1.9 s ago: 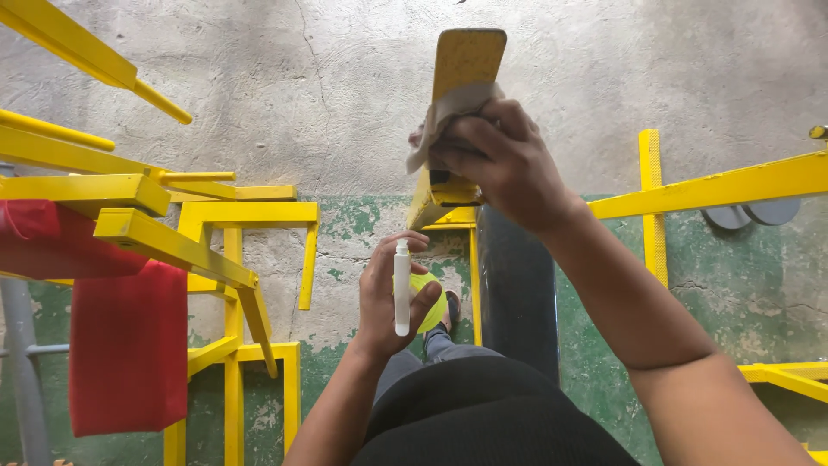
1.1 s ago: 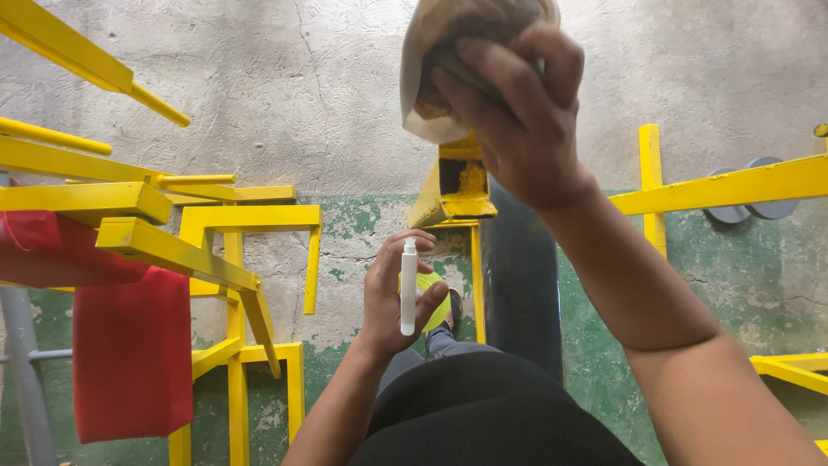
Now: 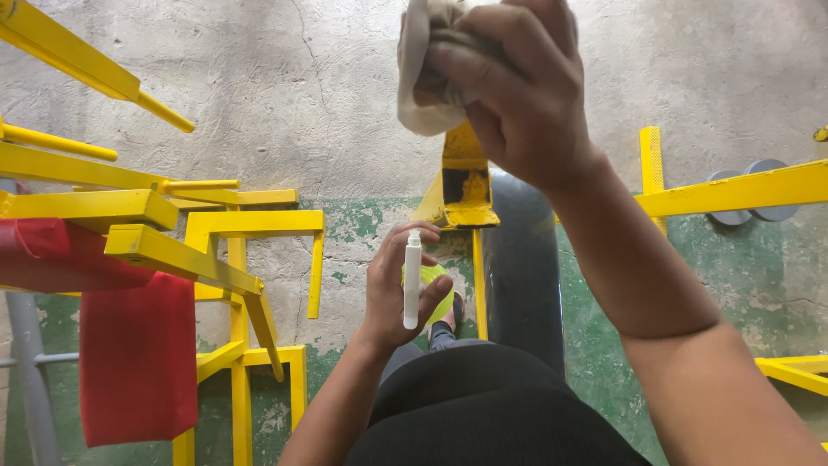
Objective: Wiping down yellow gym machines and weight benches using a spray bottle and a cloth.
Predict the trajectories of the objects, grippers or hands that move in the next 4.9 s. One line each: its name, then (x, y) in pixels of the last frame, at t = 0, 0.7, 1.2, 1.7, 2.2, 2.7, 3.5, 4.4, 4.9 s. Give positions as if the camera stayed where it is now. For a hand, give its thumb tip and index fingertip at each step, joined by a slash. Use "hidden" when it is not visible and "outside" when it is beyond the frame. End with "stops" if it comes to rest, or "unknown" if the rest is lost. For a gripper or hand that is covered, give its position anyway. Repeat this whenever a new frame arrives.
dirty white cloth: (440, 67) (539, 57) (608, 46) (540, 83) (557, 41) (463, 54) (443, 56) (506, 53) (484, 49)
right hand: (445, 86)/(440, 58) (523, 99)/(540, 64) (596, 66)/(627, 33) (512, 119)/(521, 117) (538, 67)/(546, 54) (474, 75)/(471, 67) (453, 111)/(432, 101) (495, 133)/(466, 125) (501, 43)/(492, 40)

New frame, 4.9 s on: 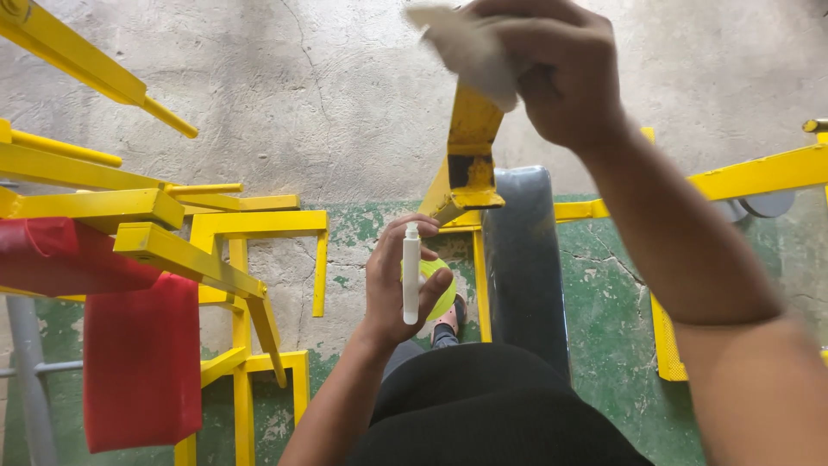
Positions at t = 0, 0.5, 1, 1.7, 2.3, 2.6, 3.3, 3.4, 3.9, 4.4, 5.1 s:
green spray bottle with white trigger head: (422, 281) (425, 277) (423, 278) (419, 280) (419, 282) (420, 285) (421, 283) (421, 284) (433, 284) (464, 286) (519, 270)
dirty white cloth: (472, 54) (521, 60) (463, 82) (435, 172) (464, 198) (462, 187) (434, 183) (447, 180) (508, 187) (555, 244) (560, 261)
left hand: (453, 268)/(433, 226) (457, 265)/(435, 225) (453, 261)/(432, 223) (451, 265)/(427, 223) (448, 263)/(424, 224) (450, 266)/(427, 226) (452, 266)/(423, 220) (452, 265)/(426, 222) (464, 266)/(443, 229) (492, 269)/(470, 233) (543, 265)/(520, 235)
right hand: (488, 49)/(480, 46) (527, 89)/(538, 56) (460, 127)/(453, 117) (460, 185)/(430, 173) (486, 224)/(465, 213) (497, 198)/(460, 186) (465, 197)/(433, 186) (482, 193)/(448, 183) (526, 196)/(510, 176) (555, 254)/(545, 211) (586, 258)/(562, 245)

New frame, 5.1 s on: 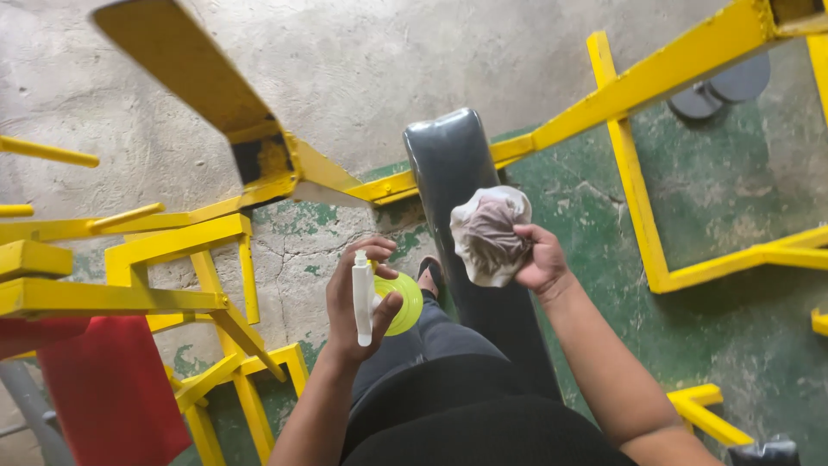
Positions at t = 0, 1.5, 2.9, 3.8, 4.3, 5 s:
green spray bottle with white trigger head: (384, 302) (399, 144) (365, 170) (360, 165) (356, 160) (357, 152)
dirty white cloth: (490, 234) (463, 149) (448, 161) (413, 105) (422, 132) (436, 174)
left hand: (403, 293)/(387, 255) (411, 150)/(401, 137) (374, 174)/(355, 167) (367, 168)/(349, 163) (363, 163)/(344, 161) (362, 155)/(345, 153)
right hand: (516, 227)/(491, 215) (445, 185)/(455, 150) (448, 183)/(443, 161) (411, 117)/(407, 93) unknown

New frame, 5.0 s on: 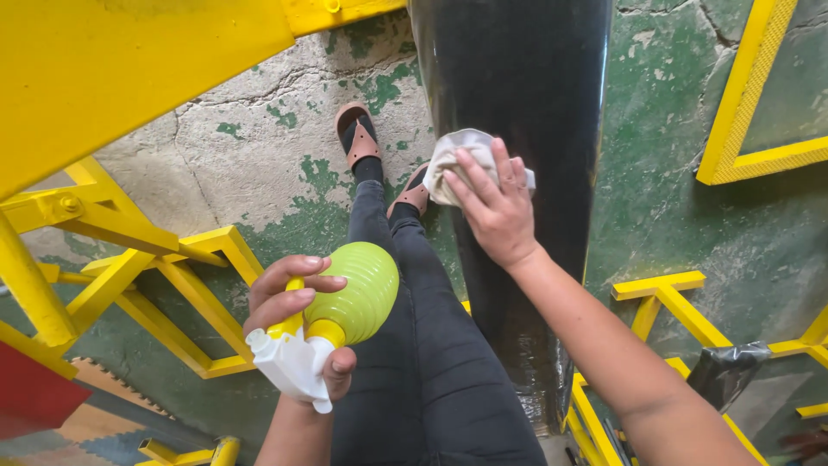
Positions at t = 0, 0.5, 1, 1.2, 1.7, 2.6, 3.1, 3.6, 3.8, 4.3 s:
green spray bottle with white trigger head: (334, 313) (351, 320) (361, 323) (379, 324) (409, 323) (404, 300) (409, 297) (425, 301) (429, 295) (447, 310)
dirty white cloth: (468, 166) outside outside (508, 33) (538, 82) outside (572, 48) (605, 6) outside (610, 112)
left hand: (349, 361)/(303, 289) (365, 368)/(326, 295) (379, 383)/(337, 302) (392, 382)/(355, 297) (427, 386)/(401, 295) (423, 365)/(394, 272) (432, 363)/(408, 273) (443, 366)/(419, 277) (447, 360)/(423, 271) (467, 373)/(447, 286)
right hand: (462, 188)/(446, 165) outside outside (501, 89)/(510, 25) (516, 120)/(548, 64) (488, 46)/outside (528, 69)/(600, 25) unknown

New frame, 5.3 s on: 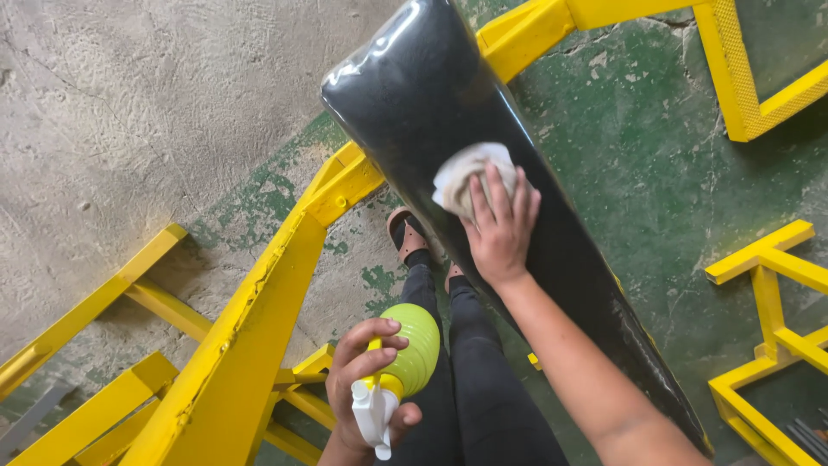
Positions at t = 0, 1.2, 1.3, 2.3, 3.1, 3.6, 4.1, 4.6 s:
green spray bottle with white trigger head: (395, 366) (402, 368) (403, 368) (401, 366) (383, 368) (412, 288) (442, 218) (444, 189)
dirty white cloth: (471, 177) (529, 32) (513, 48) (494, 80) (477, 79) (492, 107) (515, 58) (482, 76)
left hand: (421, 411)/(388, 349) (423, 410)/(396, 351) (422, 407)/(396, 351) (421, 403)/(391, 350) (405, 403)/(373, 347) (450, 322)/(414, 267) (484, 229)/(443, 185) (496, 204)/(430, 142)
right hand: (462, 216)/(471, 175) (513, 63)/(536, 37) (503, 80)/(517, 54) (492, 106)/(500, 92) (481, 100)/(489, 83) (495, 136)/(498, 118) (508, 85)/(516, 59) (486, 107)/(488, 88)

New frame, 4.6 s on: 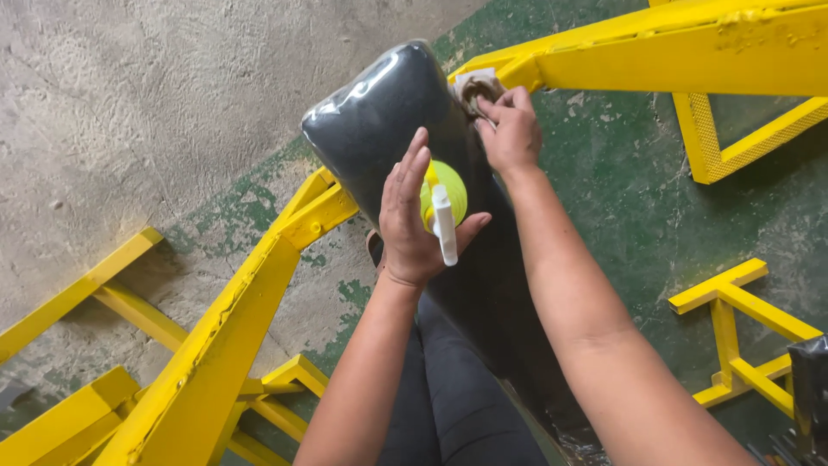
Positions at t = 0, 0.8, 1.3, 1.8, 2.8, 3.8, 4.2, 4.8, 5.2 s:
dirty white cloth: (477, 91) (483, 118) (492, 174) (402, 260) (438, 257) (318, 212) (318, 226) (298, 235) (315, 212)
left hand: (488, 217)/(428, 155) (400, 245)/(364, 218) (329, 238)/(301, 216) (330, 231)/(319, 218) (393, 237)/(380, 195) (332, 302)/(313, 285) (339, 285)/(316, 259) (346, 277)/(308, 259) (368, 255)/(316, 234)
right hand: (480, 121)/(482, 103) (487, 150)/(488, 131) (494, 205)/(499, 185) (416, 287)/(415, 267) (444, 283)/(446, 263) (325, 234)/(320, 210) (331, 250)/(320, 230) (321, 263)/(302, 240) (330, 244)/(325, 213)

